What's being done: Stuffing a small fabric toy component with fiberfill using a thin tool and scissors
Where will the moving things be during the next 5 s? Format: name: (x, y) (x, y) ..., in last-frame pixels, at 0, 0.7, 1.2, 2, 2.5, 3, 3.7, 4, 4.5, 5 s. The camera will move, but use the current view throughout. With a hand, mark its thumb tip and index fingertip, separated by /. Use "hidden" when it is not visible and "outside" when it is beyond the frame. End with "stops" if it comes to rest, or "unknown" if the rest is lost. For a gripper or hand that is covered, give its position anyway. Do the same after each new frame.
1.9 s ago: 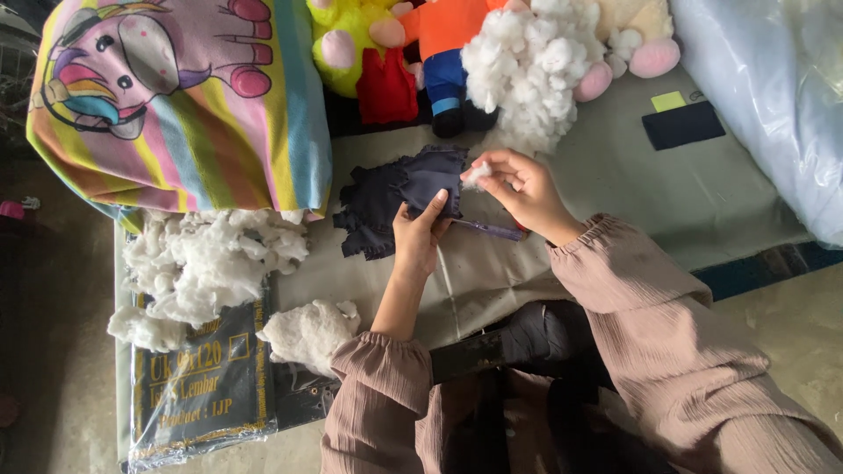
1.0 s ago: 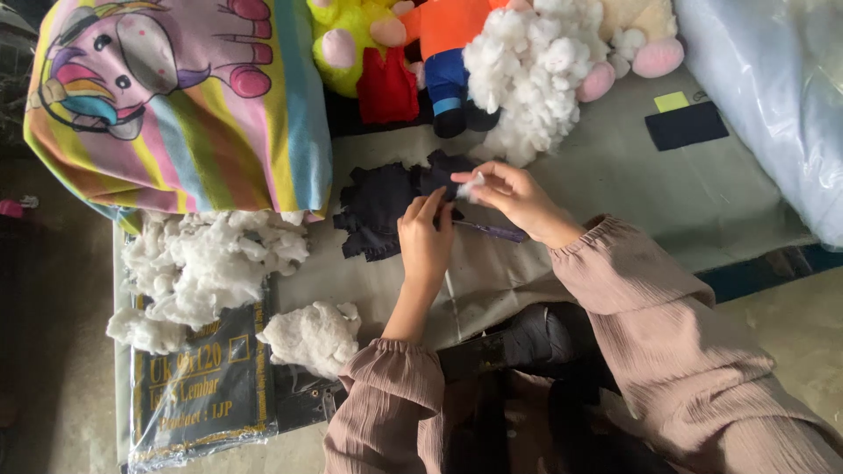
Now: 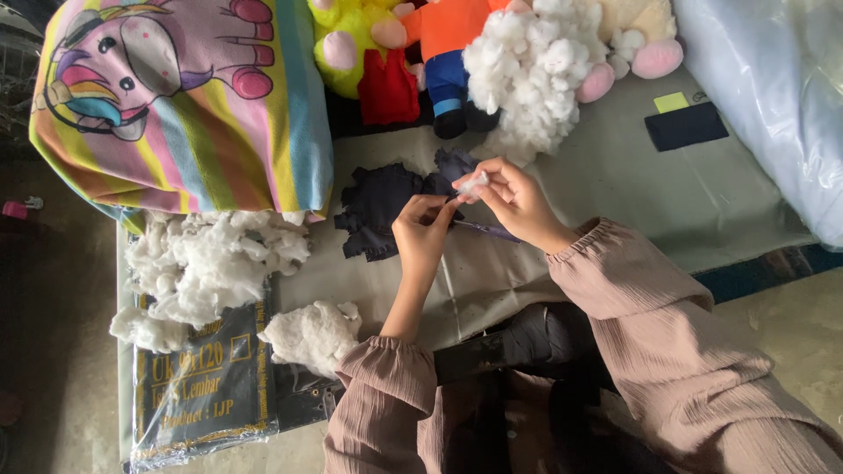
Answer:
navy fabric toy piece: (449, 174) (454, 174) (454, 174) (458, 174) (468, 182) (479, 186) (477, 193) (478, 183) (479, 187) (476, 203)
left hand: (456, 202)/(449, 201) (451, 198)/(454, 194) (458, 202)/(456, 196) (462, 202)/(461, 195) (484, 211)/(482, 204) (473, 202)/(456, 183) (468, 207)/(450, 220) (457, 204)/(449, 190) (473, 209)/(442, 178) (496, 220)/(436, 176)
right hand: (474, 186)/(471, 178) (471, 196)/(463, 186) (473, 193)/(475, 185) (472, 196)/(475, 183) (462, 197)/(465, 184) (466, 195)/(469, 185) (466, 196)/(468, 189) (471, 184)/(473, 179) (447, 174)/(450, 171) (480, 190)/(482, 187)

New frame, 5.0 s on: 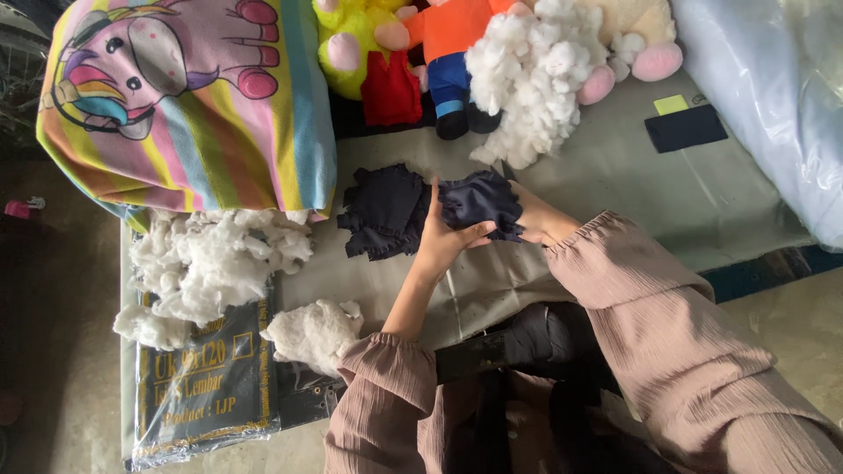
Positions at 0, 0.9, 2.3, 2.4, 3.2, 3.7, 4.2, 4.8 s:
navy fabric toy piece: (478, 204) (423, 180) (416, 175) (424, 171) (428, 154) (444, 161) (432, 155) (447, 149)
thin purple pen-like tool: hidden (482, 227) (479, 192) (481, 194) (454, 195) (463, 204) (474, 201) (477, 192)
left hand: (498, 221)/(439, 177) (406, 189)/(410, 200) (398, 181)/(400, 184) (408, 181)/(404, 181) (402, 156)/(398, 150) (426, 159)/(416, 152) (398, 166)/(397, 158) (427, 162)/(413, 141)
right hand: (482, 191)/(484, 188) (487, 239)/(499, 222) (492, 200)/(487, 201) (486, 198)/(482, 199) (448, 195)/(453, 220) (454, 189)/(452, 212) (462, 192)/(466, 217) (463, 179)/(465, 205)

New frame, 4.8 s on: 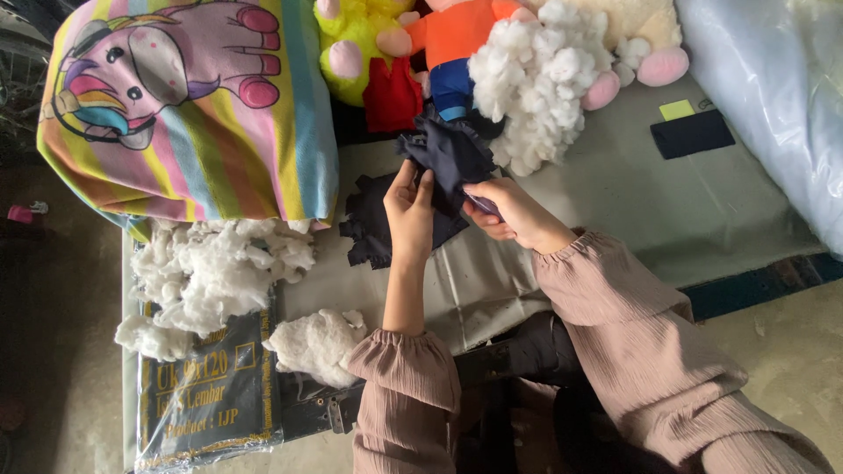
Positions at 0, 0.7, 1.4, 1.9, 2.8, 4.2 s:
navy fabric toy piece: (448, 155) (428, 164) (436, 165) (440, 165) (435, 162) (449, 163)
left hand: (428, 169)/(413, 148) (395, 174)/(393, 170) (404, 172)/(409, 167) (414, 172)/(420, 171) (400, 177)/(399, 164) (415, 164)/(419, 184)

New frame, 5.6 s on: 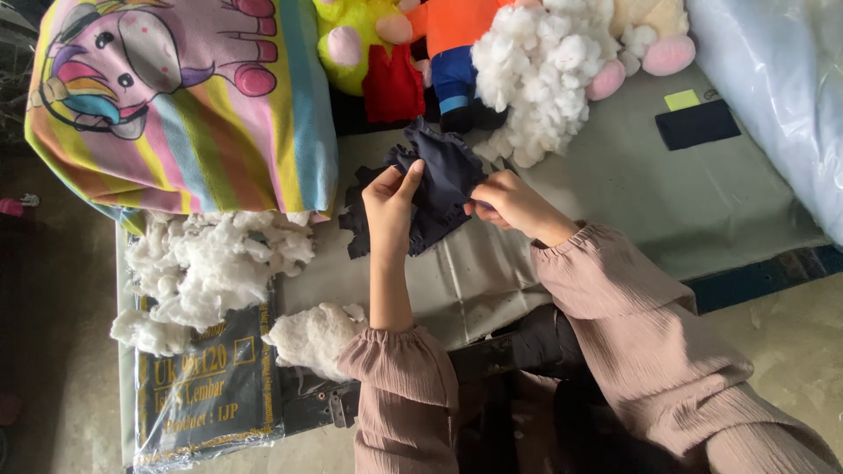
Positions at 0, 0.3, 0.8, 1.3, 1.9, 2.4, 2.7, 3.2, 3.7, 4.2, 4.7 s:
navy fabric toy piece: (443, 165) (444, 165) (445, 154) (421, 174) (419, 186) (433, 183) (434, 183) (434, 184) (423, 179) (432, 177) (437, 180)
left hand: (417, 169)/(417, 177) (420, 173)/(418, 174) (423, 169)/(424, 177) (399, 157)/(386, 156) (384, 160)/(386, 160) (413, 172)/(408, 169) (422, 174)/(419, 180) (422, 174)/(421, 186) (388, 162)/(394, 174) (410, 164)/(411, 167) (421, 170)/(422, 176)
right hand: (471, 196)/(468, 216) (471, 196)/(469, 216) (471, 186)/(470, 204) (467, 204)/(473, 228) (466, 194)/(473, 219) (467, 188)/(471, 215) (467, 187)/(471, 213) (462, 189)/(463, 211) (470, 194)/(476, 217) (463, 189)/(464, 210) (460, 185)/(490, 209)

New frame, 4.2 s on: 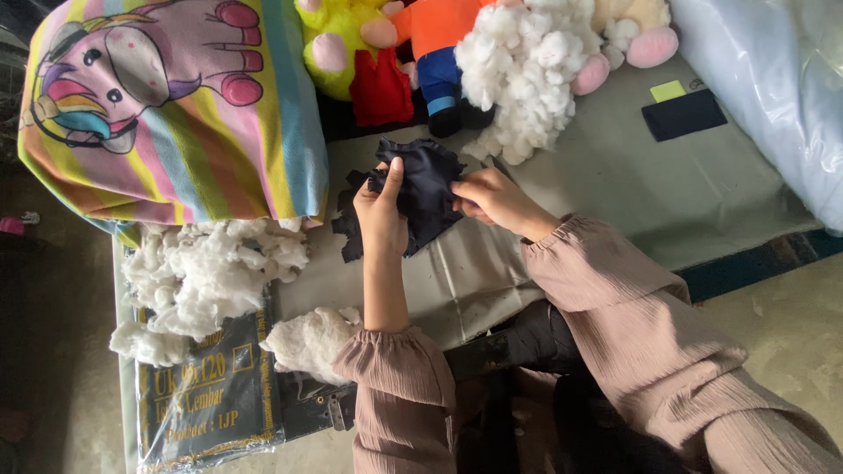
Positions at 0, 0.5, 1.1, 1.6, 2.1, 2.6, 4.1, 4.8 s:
navy fabric toy piece: (421, 176) (427, 180) (404, 178) (414, 181) (421, 179) (410, 160) (405, 163) (431, 184)
thin purple pen-like tool: (461, 195) (466, 187) (452, 196) (454, 189) (454, 190) (445, 192) (462, 190) (502, 186)
left hand: (398, 165)/(400, 168) (410, 170)/(411, 176) (383, 159)/(383, 166) (393, 162)/(389, 166) (407, 163)/(406, 165) (384, 166)/(388, 165) (383, 166)/(384, 169) (427, 164)/(416, 175)
right hand: (452, 187)/(454, 208) (448, 184)/(480, 206) (446, 190)/(455, 214) (442, 189)/(449, 215) (441, 183)/(452, 210) (444, 182)/(455, 214) (461, 200)/(468, 210) (495, 139)/(488, 124)

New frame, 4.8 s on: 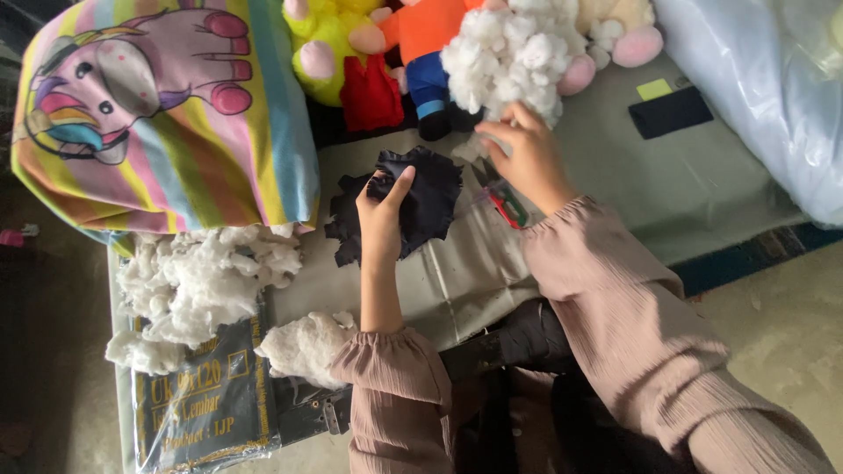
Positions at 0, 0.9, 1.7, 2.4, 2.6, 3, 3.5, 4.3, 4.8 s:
navy fabric toy piece: (421, 188) (454, 220) (454, 220) (464, 218) (464, 217) (468, 224) (467, 226) (451, 182) (459, 179)
white fiberfill clump: hidden (451, 146) (481, 156) (476, 144) (488, 151) (507, 144) (491, 165) (500, 162) (502, 164)
small white fiberfill wad: hidden hidden (418, 178) (440, 168) (447, 165) stops
left hand: (418, 168)/(408, 180) (454, 174)/(413, 137) (423, 184)/(416, 166) (446, 206)/(425, 159) (450, 205)/(429, 166) (457, 185)/(432, 162) (462, 209)/(437, 179) (446, 175)/(402, 161) (457, 186)/(430, 164)
right hand: (485, 142)/(478, 128) (495, 116)/(482, 129) (487, 134)/(481, 127) (457, 168)/(466, 114) (483, 155)/(476, 119) (486, 137)/(482, 129) (482, 169)/(484, 164) (462, 172)/(471, 163) (466, 175)/(478, 181)

